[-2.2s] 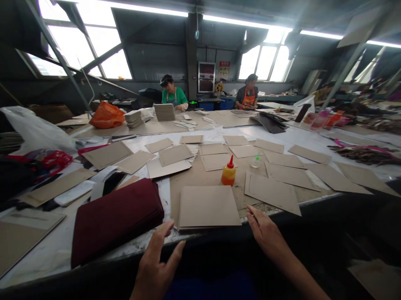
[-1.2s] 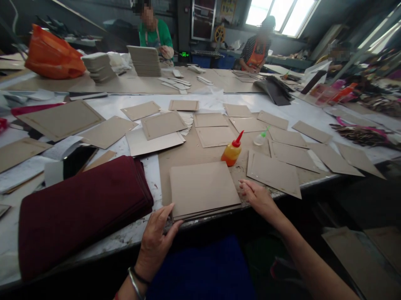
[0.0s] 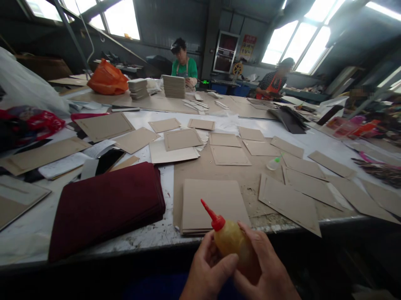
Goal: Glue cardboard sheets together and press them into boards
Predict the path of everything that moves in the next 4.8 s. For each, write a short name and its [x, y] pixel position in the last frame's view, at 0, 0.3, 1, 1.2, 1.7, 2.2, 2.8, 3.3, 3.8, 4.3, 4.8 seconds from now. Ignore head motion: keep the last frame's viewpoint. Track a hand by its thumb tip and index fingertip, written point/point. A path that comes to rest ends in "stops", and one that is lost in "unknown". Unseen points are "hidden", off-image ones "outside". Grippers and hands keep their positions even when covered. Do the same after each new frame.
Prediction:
glue bottle with red nozzle: [234, 245] [245, 244] [221, 190] [219, 188] [220, 187] [220, 188] [216, 184] [217, 186] [214, 183] [218, 189] [222, 205]
left hand: [235, 258]/[227, 228] [233, 254]/[233, 231] [183, 232]/[188, 220] [182, 232]/[186, 220] [182, 232]/[186, 221] [182, 233]/[185, 223] stops
right hand: [236, 263]/[240, 226] [246, 254]/[263, 229] [215, 193]/[217, 180] [213, 190]/[213, 179] [214, 187]/[213, 179] [214, 188]/[212, 180] [214, 186]/[210, 179] [212, 188]/[208, 179] [210, 184]/[207, 177] [213, 191]/[210, 183] [218, 210]/[214, 200]

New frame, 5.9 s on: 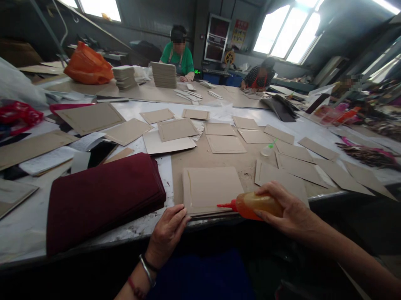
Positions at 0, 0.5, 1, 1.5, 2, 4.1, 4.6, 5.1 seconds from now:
glue bottle with red nozzle: [257, 206] [291, 210] [273, 182] [275, 185] [288, 202] [263, 161] [240, 151] [240, 154]
right hand: [259, 209]/[256, 198] [293, 213]/[290, 200] [272, 184]/[276, 176] [275, 187]/[277, 178] [291, 206]/[290, 194] [262, 164]/[261, 159] [237, 152]/[242, 152] [245, 166]/[244, 162]

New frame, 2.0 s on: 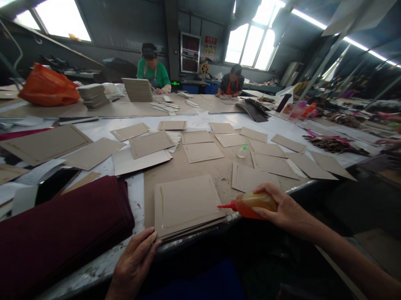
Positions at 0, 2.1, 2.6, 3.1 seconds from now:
glue bottle with red nozzle: [254, 205] [228, 166] [213, 157] [214, 160]
right hand: [257, 209]/[255, 196] [227, 170]/[228, 164] [210, 159]/[216, 157] [220, 172]/[219, 167]

